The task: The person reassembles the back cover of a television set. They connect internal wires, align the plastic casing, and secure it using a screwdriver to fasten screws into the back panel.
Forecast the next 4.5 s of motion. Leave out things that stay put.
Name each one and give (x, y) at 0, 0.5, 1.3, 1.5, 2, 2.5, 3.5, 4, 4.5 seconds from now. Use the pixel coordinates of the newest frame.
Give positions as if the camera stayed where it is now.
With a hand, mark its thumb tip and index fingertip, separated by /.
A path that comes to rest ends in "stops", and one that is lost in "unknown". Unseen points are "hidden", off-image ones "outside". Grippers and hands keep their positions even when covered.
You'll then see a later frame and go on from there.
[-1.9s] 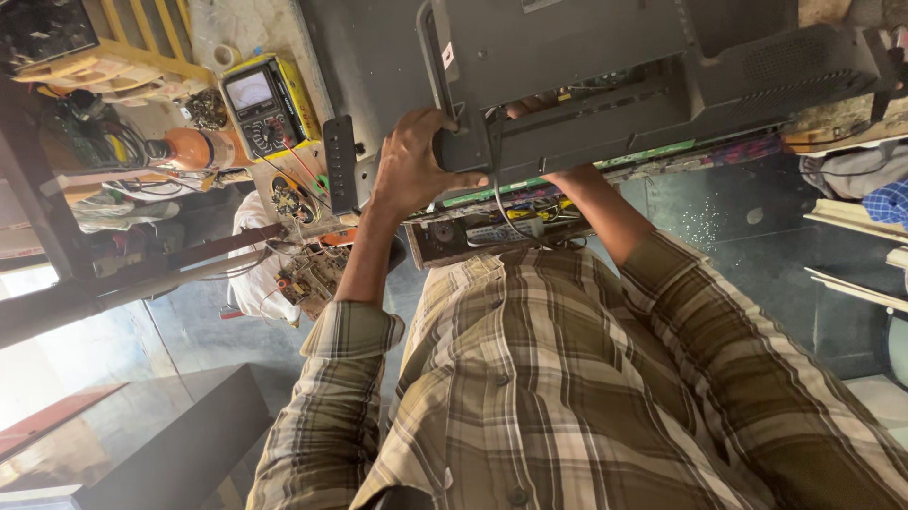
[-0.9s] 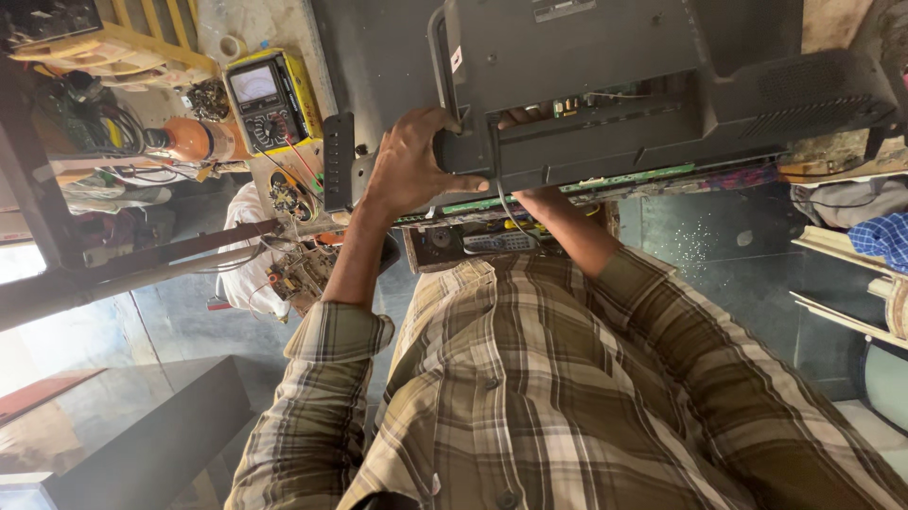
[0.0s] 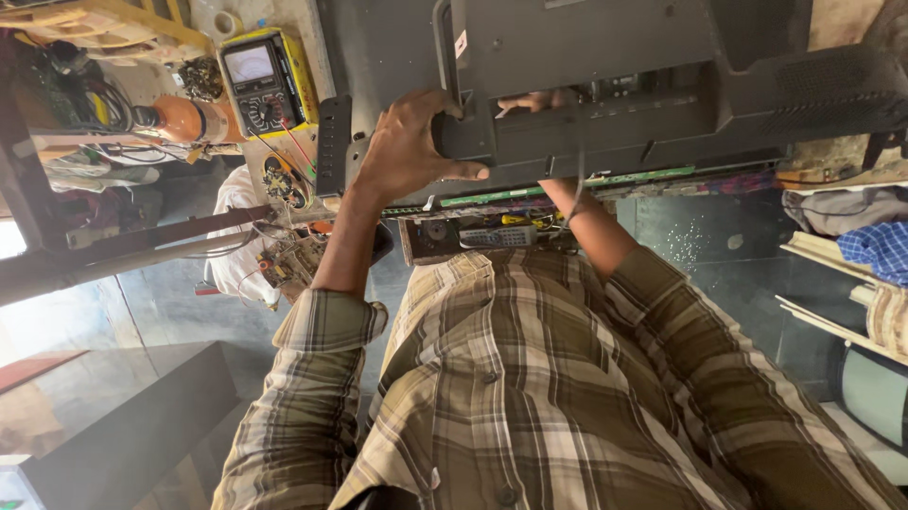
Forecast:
dark grey plastic TV back cover: (602, 50) (594, 46) (582, 42) (581, 45) (578, 47) (571, 52) (571, 45) stops
grey power cord: (582, 176) (606, 176) (651, 168) (633, 167) (591, 165) (578, 166) (541, 168) (527, 172) (516, 175)
left hand: (483, 179)/(454, 117) (481, 179)/(451, 117) (472, 179)/(444, 120) (475, 182)/(444, 121) (472, 184)/(442, 122) stops
right hand: (548, 113)/(526, 107) (545, 113)/(542, 105) (585, 155)/(584, 157) (582, 147)/(584, 141) (583, 137)/(580, 118) (576, 124)/(564, 92) (545, 108)/(547, 87) (545, 108)/(551, 89) (546, 104)/(547, 94)

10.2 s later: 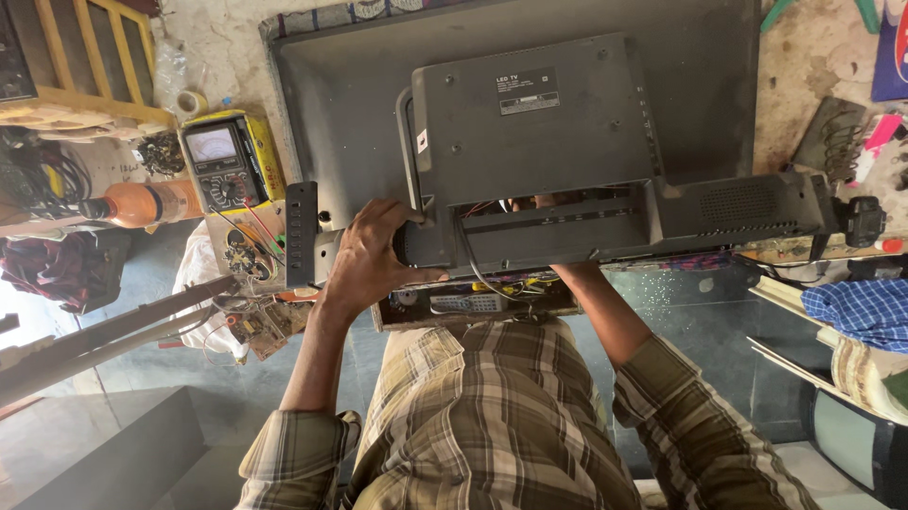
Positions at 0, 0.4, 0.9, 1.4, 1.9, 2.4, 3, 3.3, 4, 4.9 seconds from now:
dark grey plastic TV back cover: (546, 160) (543, 162) (539, 163) (536, 175) (530, 183) stops
left hand: (446, 280)/(419, 221) (444, 283)/(418, 224) (444, 281)/(416, 224) (440, 287)/(416, 232) (444, 297)/(416, 242) (447, 295)/(421, 247) (430, 283)/(404, 223) (423, 286)/(415, 238) (422, 283)/(418, 231) (415, 292)/(418, 237)
right hand: (516, 201)/(518, 192) (510, 208)/(509, 198) (512, 224)/(514, 204) (510, 268)/(512, 238) (537, 314)/(532, 280) (627, 274)/(663, 234) (649, 259)/(666, 207) (653, 253)/(671, 207) (644, 260)/(669, 214) (486, 263)/(476, 235)

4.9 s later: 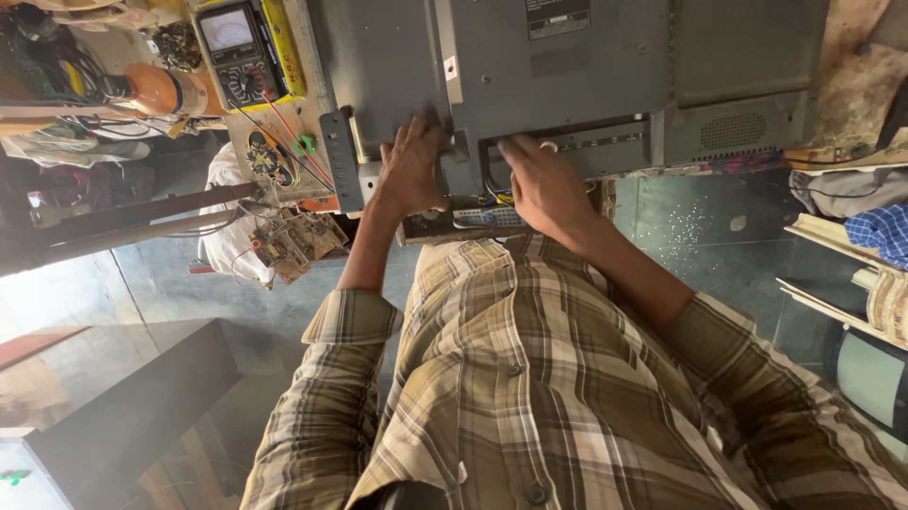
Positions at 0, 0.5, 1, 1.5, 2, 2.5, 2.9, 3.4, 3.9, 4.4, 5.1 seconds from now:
dark grey plastic TV back cover: (562, 88) (558, 90) (558, 89) (561, 88) (567, 86) (568, 85) (565, 83) (565, 84) (570, 83) (584, 84) (597, 79)
grey power cord: (490, 184) (492, 175) (514, 165) (520, 174) (528, 182) stops
left hand: (441, 206)/(445, 147) (438, 203)/(447, 148) (443, 200)/(453, 146) (457, 197)/(455, 142) (453, 197)/(455, 141) (442, 191)/(432, 130) (440, 192)/(428, 129) (462, 189)/(457, 131) (682, 191)/(724, 100) (712, 178)/(742, 94) (726, 182)/(755, 95)
right hand: (516, 174)/(506, 144) (475, 179)/(490, 158) (516, 163)/(514, 141) (524, 159)/(522, 137) (679, 168)/(717, 113) (698, 164)/(739, 99) (706, 165)/(777, 80) (745, 166)/(816, 100) (771, 163)/(856, 117) (782, 171)/(792, 158) (747, 141)/(740, 131)

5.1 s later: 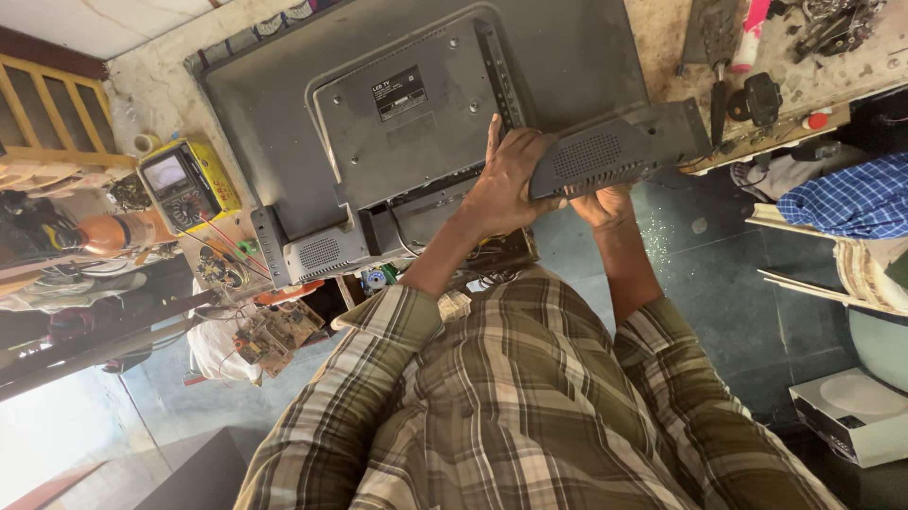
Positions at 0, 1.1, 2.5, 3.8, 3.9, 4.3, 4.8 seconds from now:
left hand: (561, 210)/(555, 136) (558, 215)/(555, 141) (558, 217)/(556, 144) (509, 211)/(506, 151) (469, 210)/(444, 156) (356, 276)/(332, 231) (352, 275)/(336, 229)
right hand: (600, 164)/(594, 156) (605, 168)/(599, 161) (598, 156)/(585, 163) (627, 168)/(640, 149) (607, 173)/(628, 133) (592, 187)/(598, 134) (499, 174)/(510, 155)

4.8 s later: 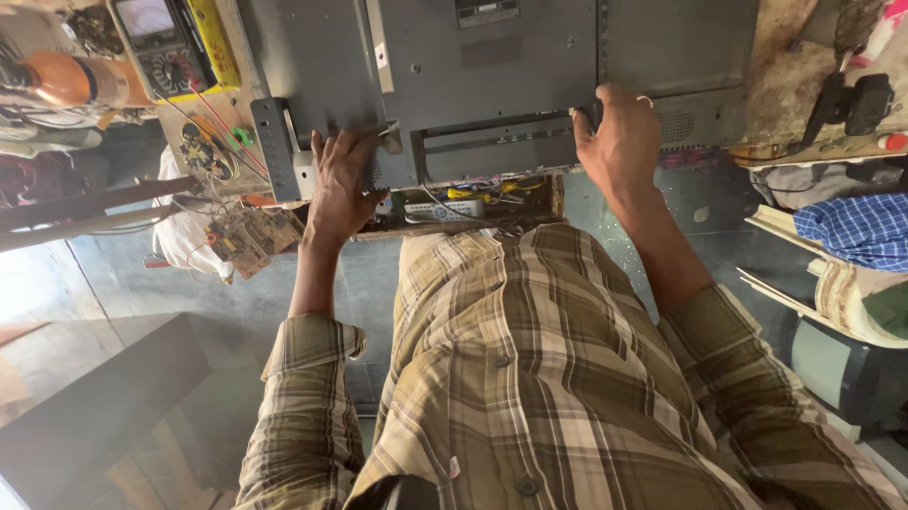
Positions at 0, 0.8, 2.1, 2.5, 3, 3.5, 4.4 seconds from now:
left hand: (385, 196)/(380, 138) (386, 194)/(380, 136) (373, 195)/(381, 140) (385, 194)/(373, 130) (380, 190)/(376, 130) (399, 195)/(373, 140) (374, 191)/(313, 188)
right hand: (576, 115)/(598, 96) (579, 109)/(599, 96) (604, 168)/(628, 105) (603, 161)/(629, 105) (607, 168)/(629, 105) (634, 164)/(657, 99) (636, 151)/(654, 93)

